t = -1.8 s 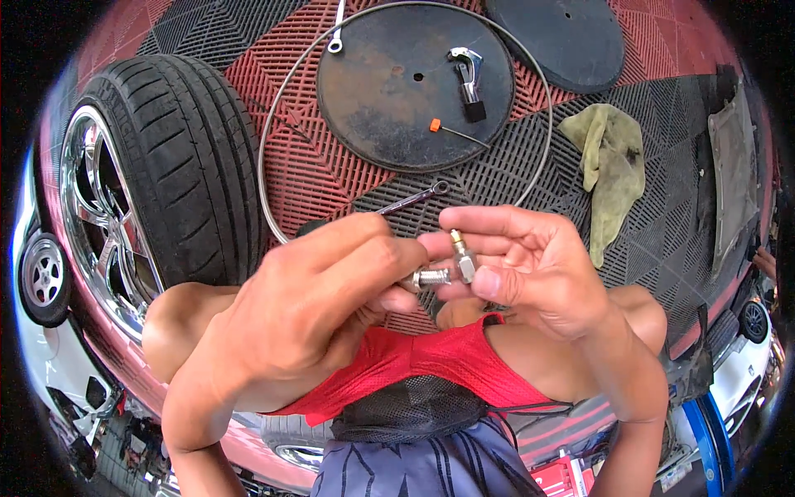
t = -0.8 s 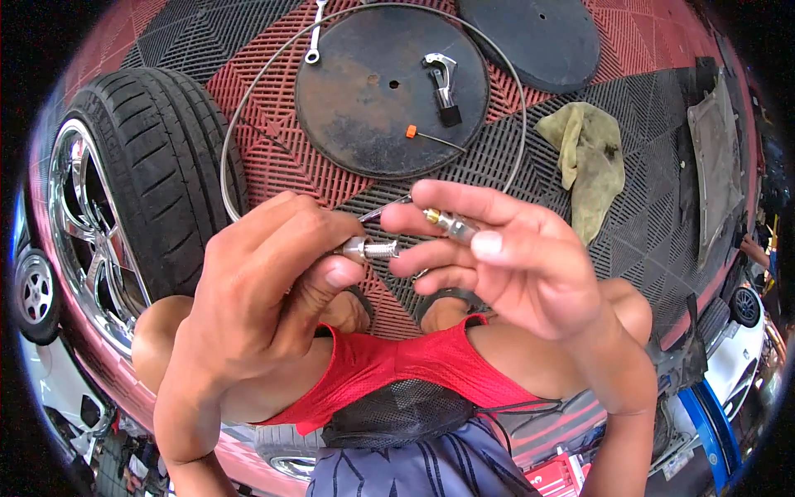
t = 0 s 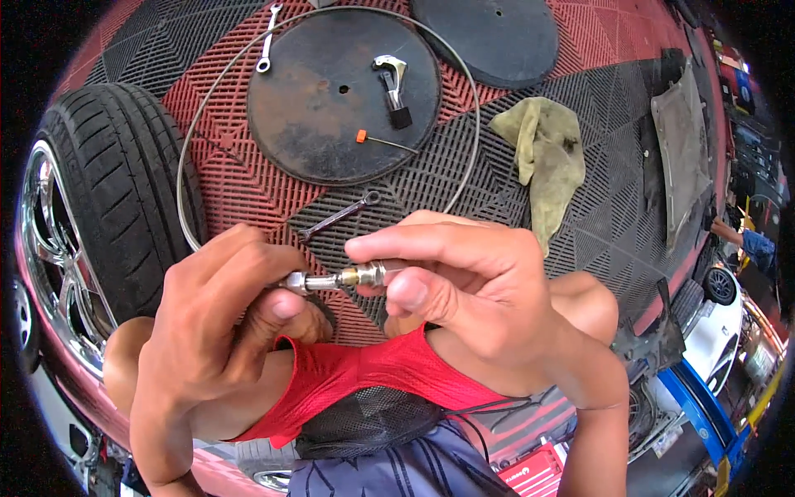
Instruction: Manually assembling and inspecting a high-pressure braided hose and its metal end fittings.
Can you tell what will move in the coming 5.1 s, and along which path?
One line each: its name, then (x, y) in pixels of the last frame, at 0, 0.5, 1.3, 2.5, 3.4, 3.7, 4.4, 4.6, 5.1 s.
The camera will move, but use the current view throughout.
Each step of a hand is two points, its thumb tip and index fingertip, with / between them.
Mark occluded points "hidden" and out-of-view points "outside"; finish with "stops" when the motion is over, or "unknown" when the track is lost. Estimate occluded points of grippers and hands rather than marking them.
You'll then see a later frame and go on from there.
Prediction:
braided steel hose: (304, 15) (246, 43) (206, 100) (247, 146) (279, 176) (278, 162) (299, 111) (308, 93) (319, 73)
metal hose fitting with brass tip: (369, 275) (384, 275) (375, 297) (375, 285) (379, 276) (369, 275) stops
left hand: (306, 302)/(294, 267) (309, 303)/(308, 266) (318, 311)/(307, 303) (343, 308)/(319, 283) (329, 300)/(287, 270) (332, 299)/(289, 274) (341, 314)/(296, 284) (332, 315)/(295, 285) (339, 313)/(295, 289)
right hand: (392, 285)/(360, 250) (394, 289)/(369, 242) (395, 301)/(383, 296) (388, 288)/(371, 278) (397, 294)/(375, 271) (379, 285)/(371, 267) (379, 290)/(367, 271) (379, 286)/(367, 266) (374, 287)/(363, 265)

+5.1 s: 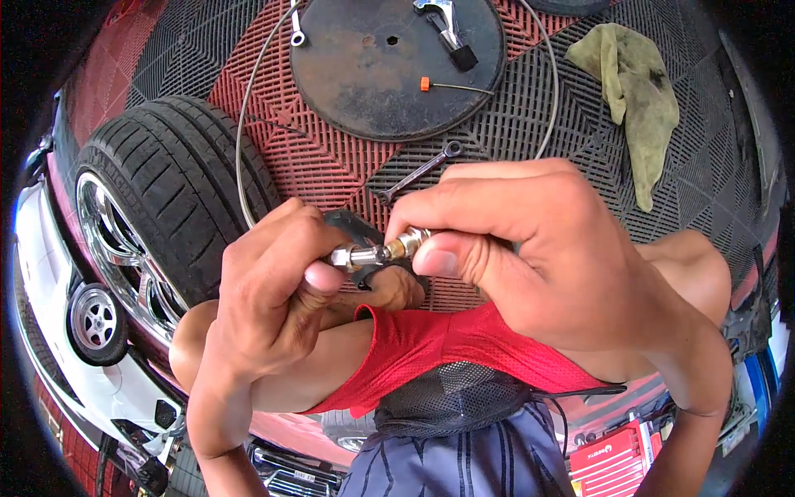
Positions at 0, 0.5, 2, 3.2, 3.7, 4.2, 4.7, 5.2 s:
braided steel hose: (286, 15) (274, 15) outside outside outside (227, 33) (228, 53) (214, 79)
metal hose fitting with brass tip: (411, 242) (413, 244) hidden (440, 191) (457, 231) (456, 251) (440, 242) (447, 255)
left hand: (359, 292)/(332, 260) (370, 286)/(339, 266) (379, 236)/(353, 243) (379, 226)/(341, 221) (390, 268)/(385, 239) (398, 264)/(379, 253) (398, 268)/(391, 249) (400, 273)/(382, 258)
right hand: (419, 252)/(405, 225) (421, 255)/(406, 225) (432, 227)/(431, 213) (458, 203)/(429, 186) (464, 238)/(464, 243) (466, 254)/(478, 257) (470, 252)/(460, 242) (455, 263)/(471, 275)

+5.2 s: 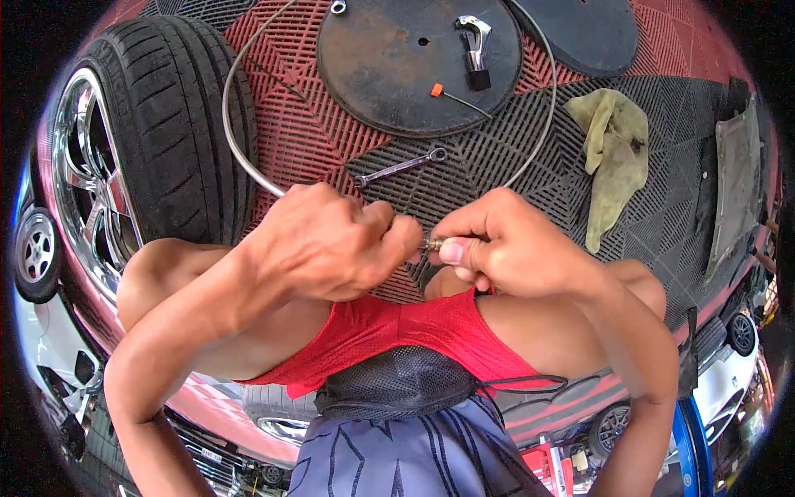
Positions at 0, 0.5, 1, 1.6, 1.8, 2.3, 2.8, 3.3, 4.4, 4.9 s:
braided steel hose: (283, 10) (288, 10) (276, 20) (270, 51) (269, 61) (270, 73) (263, 77) (263, 84) (266, 91) (269, 90)
metal hose fitting with brass tip: (437, 246) (440, 237) (448, 218) (437, 263) (436, 278) (433, 270) (432, 253) (432, 246) (428, 248) (422, 245)
left hand: (392, 252)/(379, 235) (390, 257)/(381, 234) (387, 246)/(392, 210) (391, 275)/(376, 254) (390, 282)/(377, 267) (389, 281)/(378, 263) (396, 270)/(391, 244) (398, 263)/(382, 247) stops
right hand: (444, 254)/(454, 268) (446, 246)/(437, 246) (451, 226)/(430, 209) (442, 265)/(442, 279) (435, 279)/(439, 301) (446, 275)/(454, 282) (450, 270)/(449, 262) (447, 264)/(449, 258) (445, 266)/(445, 258) (438, 272)/(439, 257)

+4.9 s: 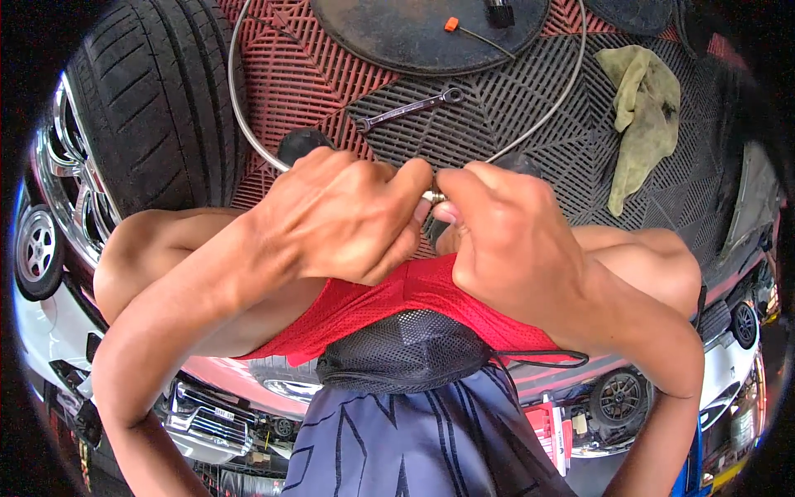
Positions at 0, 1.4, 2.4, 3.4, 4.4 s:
braided steel hose: (240, 20) (234, 22) (224, 27) outside outside
metal hose fitting with brass tip: (439, 196) (439, 190) (442, 192) (443, 162) (442, 185)
left hand: (404, 212)/(391, 193) (401, 206)/(398, 175) (402, 203)/(399, 181) (407, 171)/(382, 157) (408, 175)/(395, 170)
right hand: (458, 230)/(459, 212) (457, 221)/(455, 205) (459, 217)/(459, 203) (455, 174)/(453, 170) (454, 189)/(459, 195)

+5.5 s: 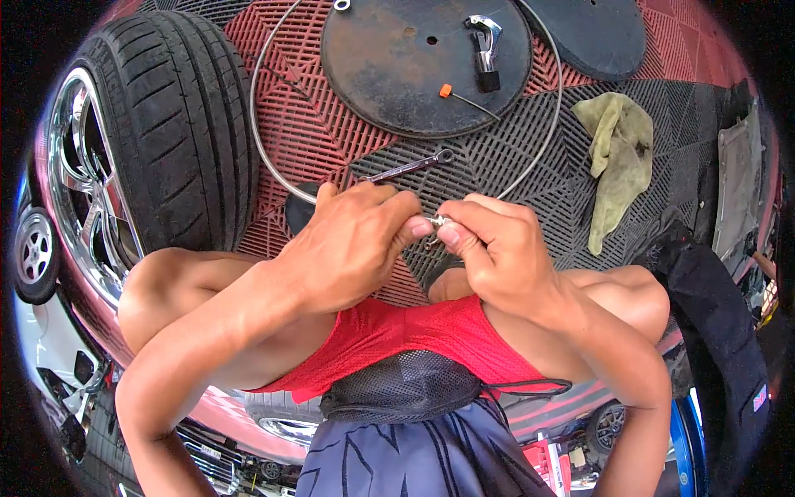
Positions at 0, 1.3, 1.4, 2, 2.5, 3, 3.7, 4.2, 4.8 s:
braided steel hose: (288, 12) outside outside outside (277, 3) outside outside outside outside
metal hose fitting with brass tip: (443, 221) (452, 215) (453, 217) (445, 218) (441, 248) (453, 233) (449, 247) (494, 180) (490, 157)
left hand: (411, 229)/(404, 218) (421, 222)/(406, 217) (419, 229)/(416, 217) (406, 232)/(401, 220) (399, 260)/(418, 235) (419, 240)/(416, 222) (407, 260)/(424, 236) (391, 195)/(389, 167) (395, 184)/(399, 140)
right hand: (449, 226)/(450, 225) (457, 233)/(457, 214) (454, 235)/(455, 219) (441, 231)/(449, 220) (442, 258)/(461, 251) (451, 250)/(467, 233) (435, 262)/(466, 253) (476, 194)/(484, 188) (491, 155)/(483, 178)

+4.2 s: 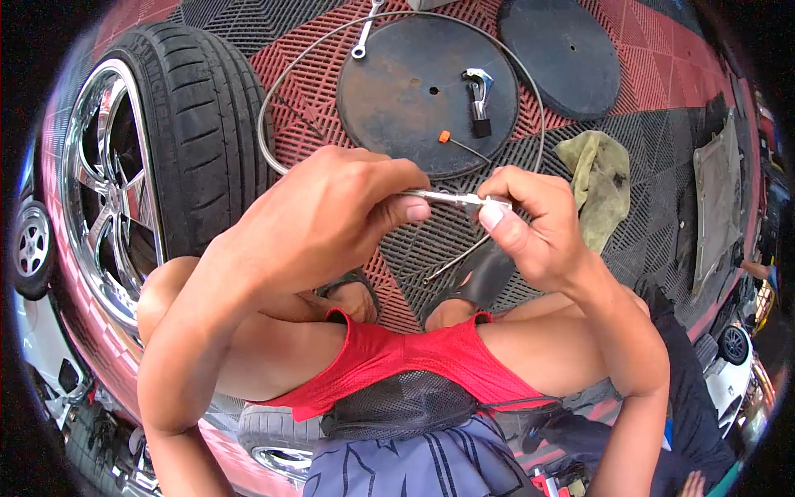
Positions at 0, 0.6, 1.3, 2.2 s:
braided steel hose: (385, 15) (390, 12) (266, 45) outside
metal hose fitting with brass tip: (493, 204) (489, 186) (493, 92) outside
steel combination wrench: (422, 199) (422, 199) (399, 210) (374, 29)
left hand: (416, 214)/(412, 194) (419, 206)/(423, 172) (462, 101)/(443, 72) (229, 17)/outside
right hand: (481, 213)/(485, 212) (491, 184)/(484, 204) (409, 218)/(410, 205) (349, 36)/(375, 35)

